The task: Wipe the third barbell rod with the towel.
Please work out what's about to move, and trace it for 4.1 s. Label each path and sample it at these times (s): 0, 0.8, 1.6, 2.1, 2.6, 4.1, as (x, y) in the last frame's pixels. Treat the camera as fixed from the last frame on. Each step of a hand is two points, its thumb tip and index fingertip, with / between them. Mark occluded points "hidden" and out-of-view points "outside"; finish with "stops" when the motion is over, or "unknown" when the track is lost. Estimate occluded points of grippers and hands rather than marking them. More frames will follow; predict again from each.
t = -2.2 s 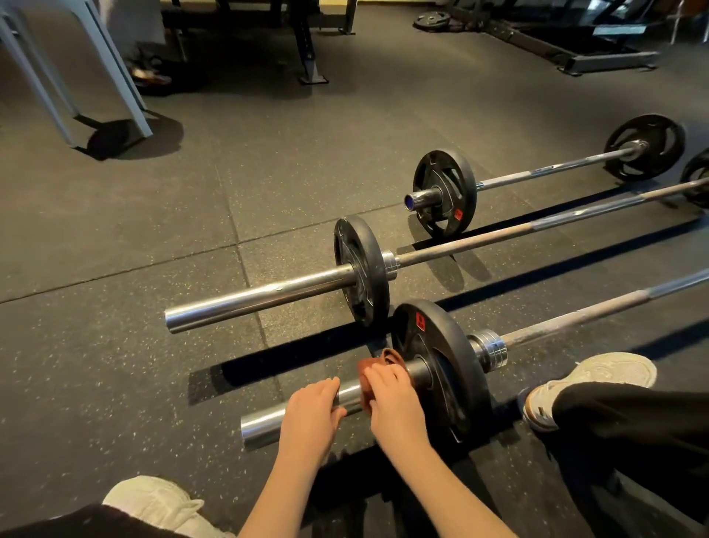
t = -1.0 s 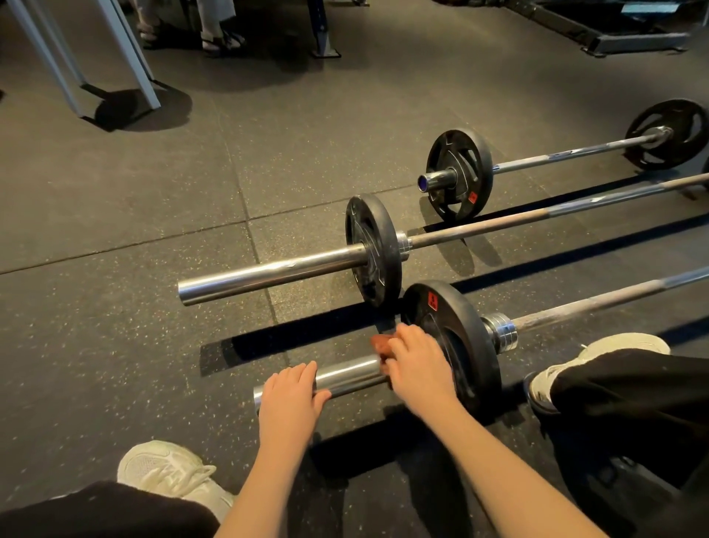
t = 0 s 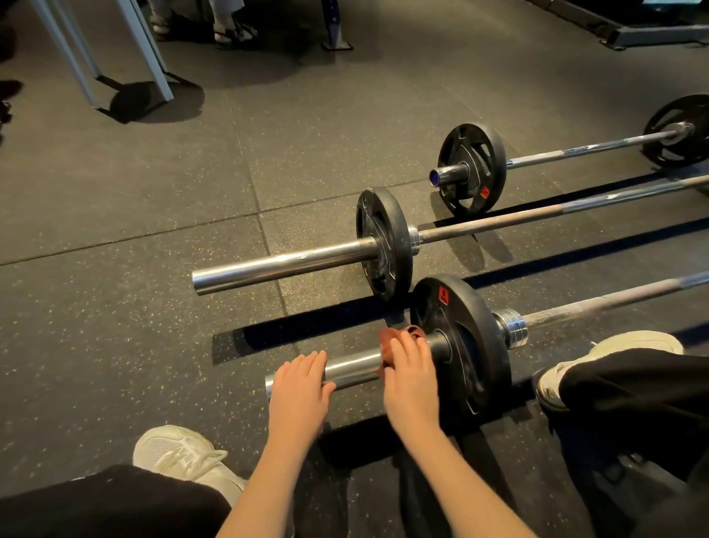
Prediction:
reddish-brown towel: (397, 347) (373, 352) (358, 370) (324, 381) (345, 378) (400, 355)
left hand: (334, 383)/(324, 355) (308, 379)/(300, 349) (362, 385)/(352, 340) (331, 391)/(312, 357) (345, 389)/(335, 346) (388, 348)/(385, 339)
right hand: (389, 366)/(392, 335) (368, 363)/(371, 333) (407, 364)/(402, 335) (394, 358)/(393, 330) (399, 363)/(396, 334) (418, 355)/(410, 325)

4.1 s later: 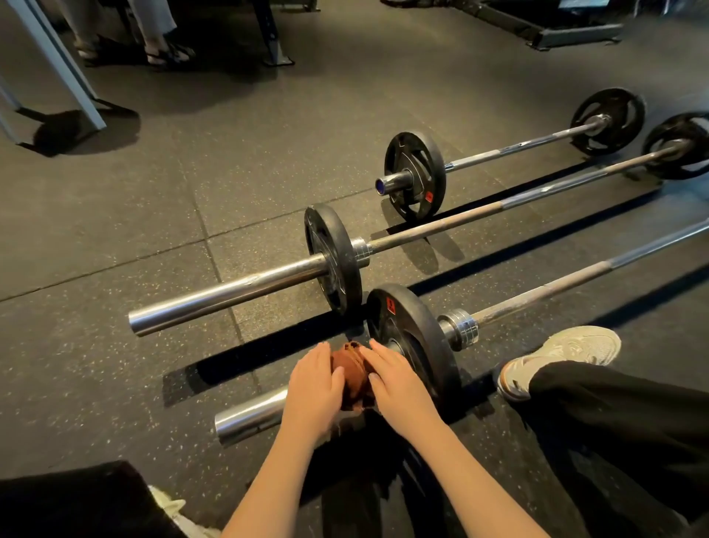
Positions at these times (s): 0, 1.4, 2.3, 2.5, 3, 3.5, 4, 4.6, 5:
reddish-brown towel: (352, 372) (343, 374) (342, 363) (309, 379) (281, 404) (268, 405) (253, 403) (229, 412) (266, 405)
left hand: (339, 366)/(337, 357) (307, 393)/(311, 381) (275, 408)/(275, 382) (271, 409)/(270, 382) (246, 419)/(244, 394) (224, 429)/(219, 396) (204, 436)/(208, 408) (217, 424)/(223, 401) (228, 424)/(223, 395)
right hand: (370, 369)/(360, 340) (341, 382)/(338, 354) (344, 375)/(342, 352) (304, 413)/(300, 375) (277, 411)/(275, 381) (269, 416)/(267, 386) (248, 414)/(253, 392) (246, 440)/(230, 408) (277, 420)/(267, 395)

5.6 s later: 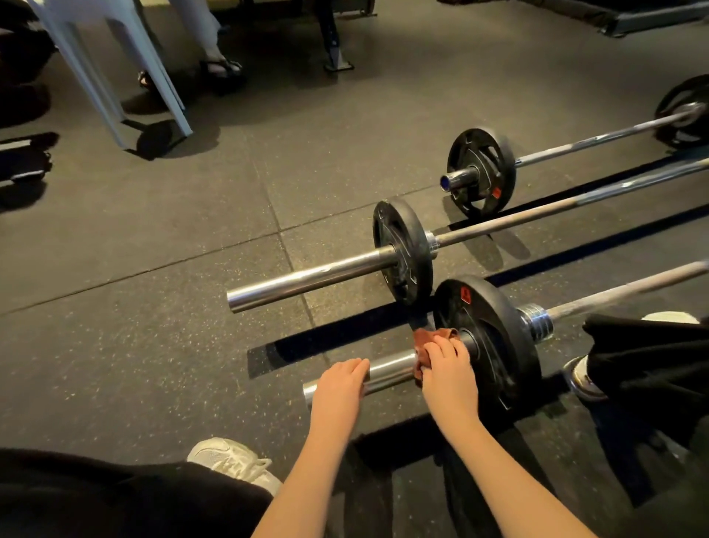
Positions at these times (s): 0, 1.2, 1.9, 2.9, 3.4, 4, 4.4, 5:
reddish-brown towel: (430, 348) (449, 346) (576, 318) (504, 323) (504, 328) (504, 332) (525, 300) (516, 317)
left hand: (362, 404)/(366, 383) (421, 360)/(419, 341) (520, 312)/(488, 287) (501, 309)/(478, 283) (508, 310)/(478, 285) (509, 308)/(479, 285) (500, 310)/(477, 286) (518, 303)/(480, 286)
right hand: (422, 374)/(426, 350) (461, 385)/(451, 357) (576, 304)/(567, 287) (507, 340)/(510, 326) (505, 332)/(498, 310) (503, 322)/(493, 323) (529, 306)/(523, 295) (519, 334)/(517, 317)

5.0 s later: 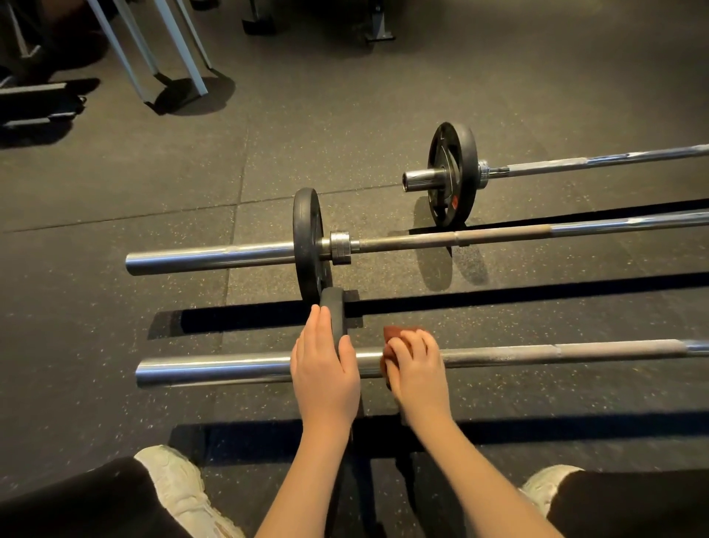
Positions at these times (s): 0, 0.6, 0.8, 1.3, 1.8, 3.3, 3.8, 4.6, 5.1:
reddish-brown towel: (393, 347) (423, 333) (429, 350) (454, 361) (472, 358) (477, 351) (459, 358) (523, 349) (546, 362)
left hand: (343, 335)/(323, 305) (340, 336)/(323, 307) (367, 346)/(354, 315) (421, 367)/(411, 323) (426, 367)/(410, 324) (433, 372)/(415, 320) (433, 370)/(413, 319) (479, 392)/(464, 339) (508, 373)/(473, 337)
right hand: (390, 367)/(393, 348) (428, 316)/(425, 308) (428, 363)/(424, 348) (464, 344)/(463, 348) (479, 353)/(473, 351) (459, 356)/(461, 356) (459, 352)/(456, 354) (500, 359)/(503, 350) (551, 357)/(542, 355)

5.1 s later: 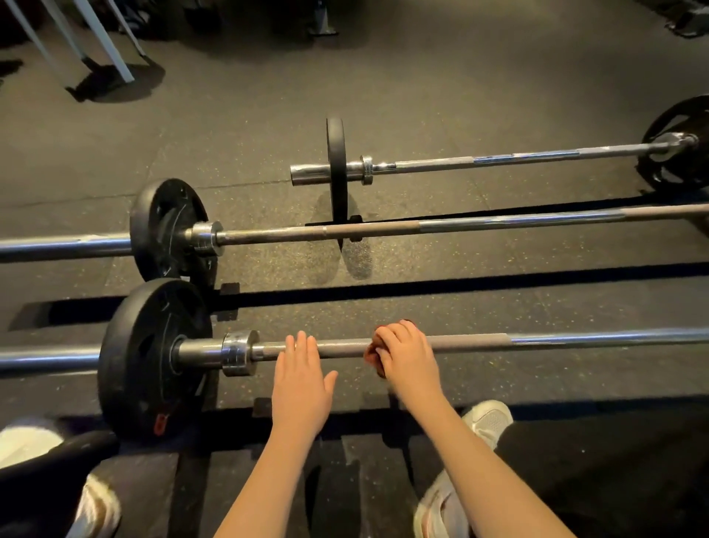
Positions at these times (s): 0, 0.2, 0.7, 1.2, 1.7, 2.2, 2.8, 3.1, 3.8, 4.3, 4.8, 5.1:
reddish-brown towel: (379, 353) (418, 345) (425, 336) (428, 340) (453, 343) (494, 346) (514, 338) (561, 334) (556, 338) (600, 335) (593, 331) (617, 332)
left hand: (335, 364)/(308, 329) (356, 364)/(329, 331) (379, 359)/(355, 328) (395, 350)/(370, 322) (401, 353)/(372, 339) (437, 340)/(409, 316) (493, 342)/(467, 314) (502, 343)/(479, 318) (505, 337)/(481, 313) (538, 344)/(510, 312) (549, 341)/(516, 311) (574, 343)/(540, 312)
right hand: (379, 348)/(380, 346) (417, 342)/(419, 343) (414, 342)/(412, 338) (420, 344)/(421, 344) (452, 335)/(452, 333) (493, 330)/(490, 333) (516, 342)/(508, 339) (567, 335)/(559, 334) (565, 331)/(556, 333) (606, 331)/(601, 315) (580, 344)/(578, 330) (626, 326)/(612, 324)

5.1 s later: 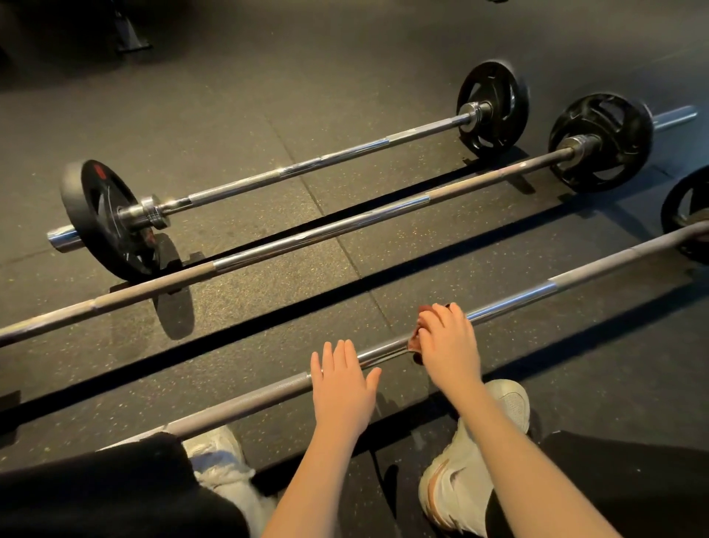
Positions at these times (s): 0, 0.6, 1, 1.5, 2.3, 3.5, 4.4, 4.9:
reddish-brown towel: (422, 332) (421, 338) (437, 328) (462, 319) (470, 316) (476, 315) (520, 301) (537, 294)
left hand: (374, 361)/(345, 334) (386, 356)/(359, 334) (406, 354)/(381, 336) (409, 336)/(386, 332) (441, 307)/(420, 296) (430, 300)/(411, 305) (473, 310)/(438, 297) (497, 308)/(463, 289)
right hand: (424, 326)/(421, 322) (418, 336)/(413, 319) (433, 328)/(429, 313) (461, 307)/(459, 306) (472, 306)/(467, 300) (476, 314)/(467, 313) (523, 285)/(517, 290) (539, 283)/(533, 280)

